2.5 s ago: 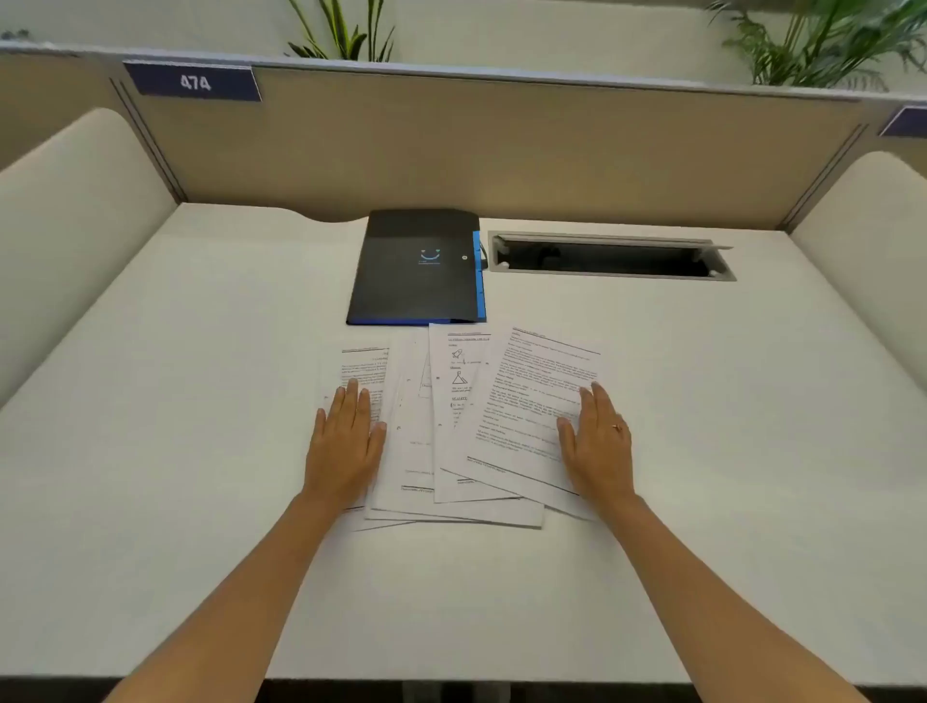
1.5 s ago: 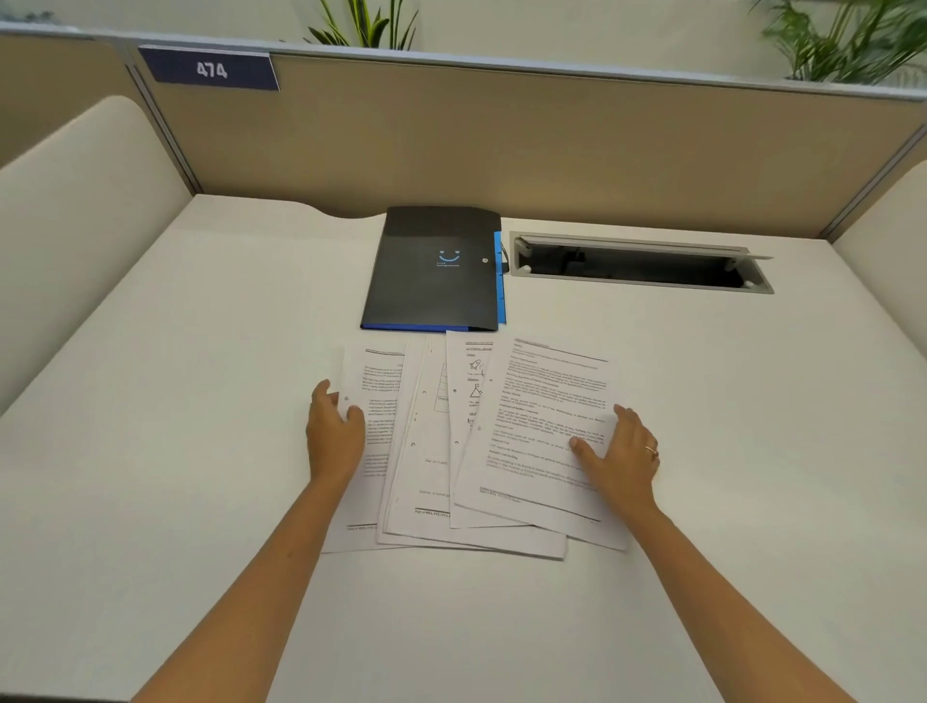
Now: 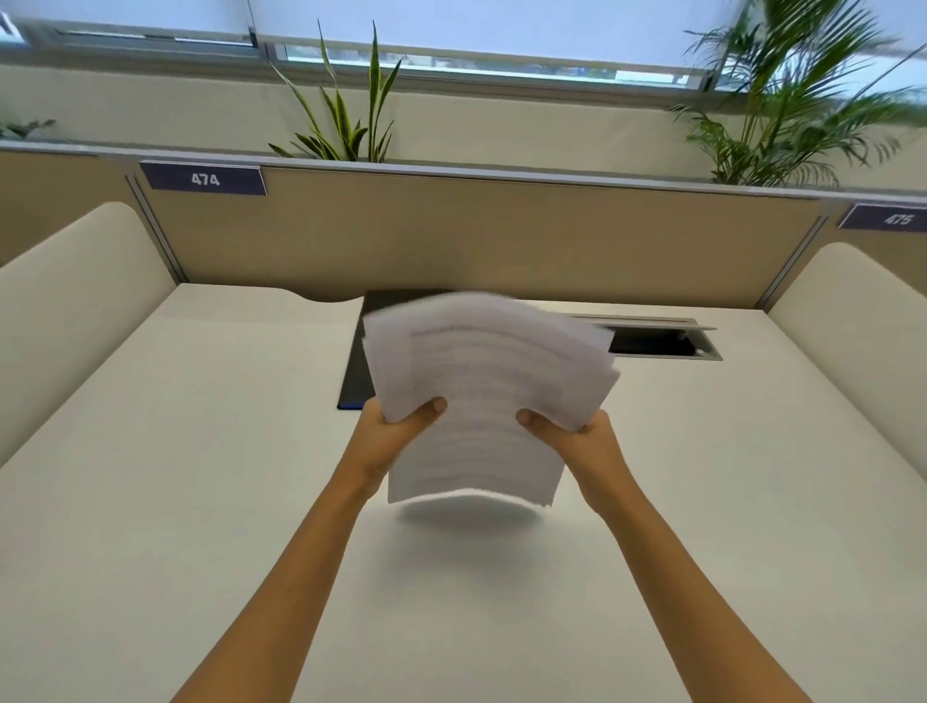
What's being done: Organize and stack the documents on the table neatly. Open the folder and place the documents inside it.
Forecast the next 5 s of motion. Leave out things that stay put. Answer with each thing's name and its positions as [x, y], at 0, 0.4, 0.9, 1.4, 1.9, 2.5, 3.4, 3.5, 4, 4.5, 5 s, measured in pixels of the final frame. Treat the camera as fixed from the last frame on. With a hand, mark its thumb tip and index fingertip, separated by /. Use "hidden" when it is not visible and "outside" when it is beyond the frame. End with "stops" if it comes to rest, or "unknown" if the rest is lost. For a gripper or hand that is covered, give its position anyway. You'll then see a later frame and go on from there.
stack of printed white papers: [482, 399] [483, 416] [483, 395] [483, 391] [480, 383] [487, 438] [536, 400] [539, 399] [553, 433] [558, 488] [556, 501]
black folder with blue dividers: [380, 336] [380, 336] [380, 336] [380, 336] [380, 336] [380, 336] [419, 303] [419, 307] [408, 359] [390, 417] [385, 419]
left hand: [448, 401]/[439, 375] [439, 368]/[442, 354] [422, 305]/[439, 338] [448, 342]/[449, 330] [453, 375]/[439, 348] [458, 418]/[458, 415] [440, 378]/[421, 357] [438, 384]/[421, 362] [416, 443]/[409, 410] [406, 474]/[398, 434] [409, 470]/[423, 431]
right hand: [518, 414]/[526, 389] [524, 386]/[534, 370] [558, 316]/[535, 350] [540, 346]/[529, 349] [505, 386]/[520, 361] [515, 421]/[522, 419] [563, 389]/[568, 391] [565, 391]/[569, 394] [577, 428]/[584, 430] [587, 477]/[595, 479] [592, 491]/[601, 492]

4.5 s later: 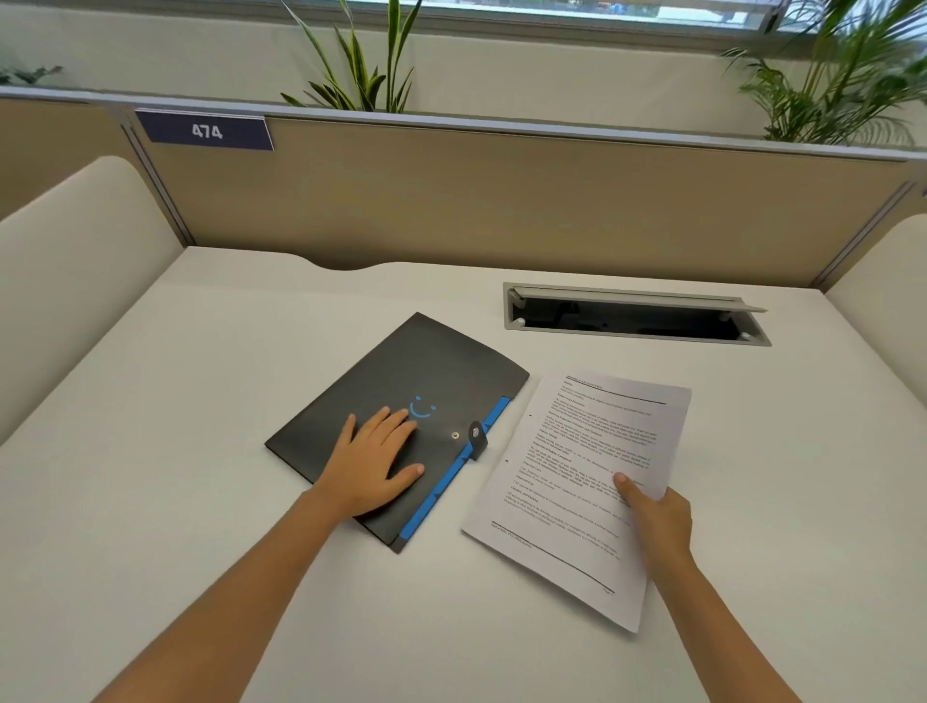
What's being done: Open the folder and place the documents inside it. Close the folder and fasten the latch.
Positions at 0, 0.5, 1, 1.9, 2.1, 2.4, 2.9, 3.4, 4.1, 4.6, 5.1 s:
stack of printed white papers: [584, 484] [581, 498] [584, 506] [577, 504] [590, 474] [613, 387] [516, 375] [440, 418] [440, 406] [445, 402] [485, 469]
black folder with blue dividers: [403, 423] [397, 419] [410, 404] [414, 404] [407, 395] [399, 409] [394, 435] [434, 461] [429, 470] [429, 444] [428, 475]
left hand: [420, 464]/[412, 419] [424, 458]/[440, 417] [359, 388]/[371, 391] [358, 368]/[366, 371] [355, 350]/[366, 353] [368, 344]/[385, 338] [394, 346]/[402, 344] [428, 373]/[436, 371] [425, 366]/[432, 366] [406, 347]/[416, 344] [484, 419]/[486, 406]
right hand: [618, 475]/[625, 476] [622, 491]/[631, 491] [624, 497]/[631, 496] [626, 505]/[626, 489] [646, 465]/[644, 443] [668, 370]/[669, 365] [571, 369]/[575, 359] [483, 388]/[489, 375] [453, 400]/[475, 388] [536, 436]/[578, 412] [523, 453]/[545, 442]

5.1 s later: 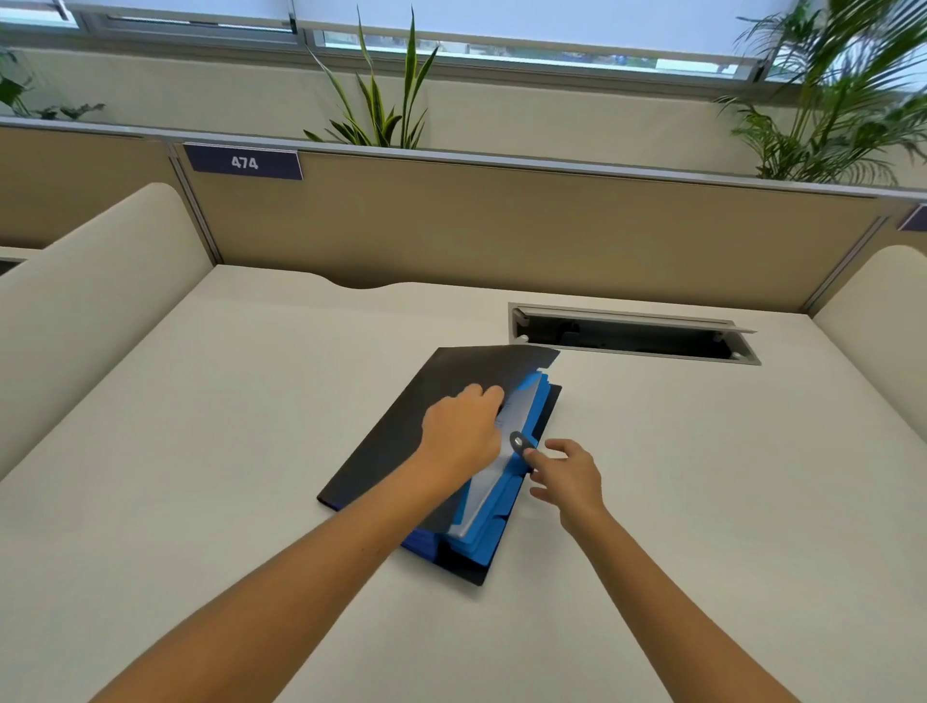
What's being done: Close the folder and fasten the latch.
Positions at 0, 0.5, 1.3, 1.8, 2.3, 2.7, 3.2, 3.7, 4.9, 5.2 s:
black folder with blue dividers: [442, 452] [461, 449] [477, 443] [478, 444] [476, 442] [474, 440] [445, 420] [438, 347] [442, 336] [442, 336]
left hand: [490, 417]/[491, 406] [527, 451]/[525, 426] [503, 449]/[502, 421] [502, 449]/[501, 422] [489, 446]/[491, 421] [415, 431]/[412, 409] [379, 406]/[381, 383] [387, 338]/[387, 317] [370, 358]/[353, 347] [384, 414]/[366, 388]
right hand: [525, 453]/[545, 445] [565, 450]/[552, 455] [537, 448]/[536, 428] [541, 466]/[535, 434] [547, 455]/[536, 428] [554, 455]/[548, 432] [513, 432]/[526, 410] [497, 356]/[510, 341] [535, 383]/[547, 372] [560, 432]/[566, 417]

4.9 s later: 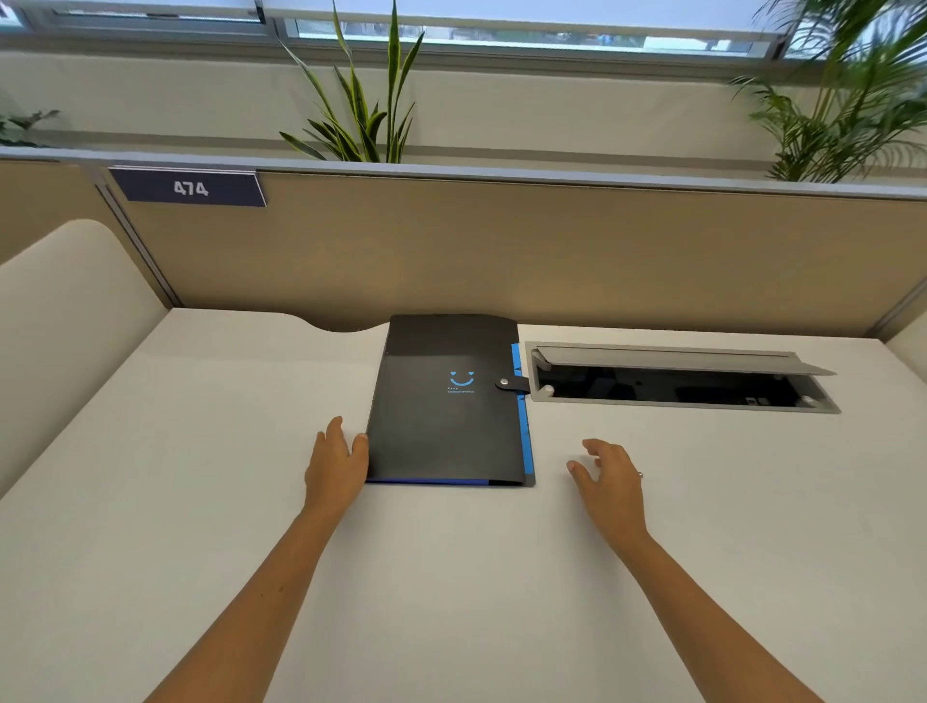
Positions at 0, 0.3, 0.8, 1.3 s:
left hand: [360, 437]/[338, 419] [381, 524]/[356, 486] [447, 661]/[427, 599] [453, 676]/[431, 609]
right hand: [573, 462]/[584, 443] [612, 536]/[617, 511] [620, 667]/[645, 604] [619, 678]/[645, 611]

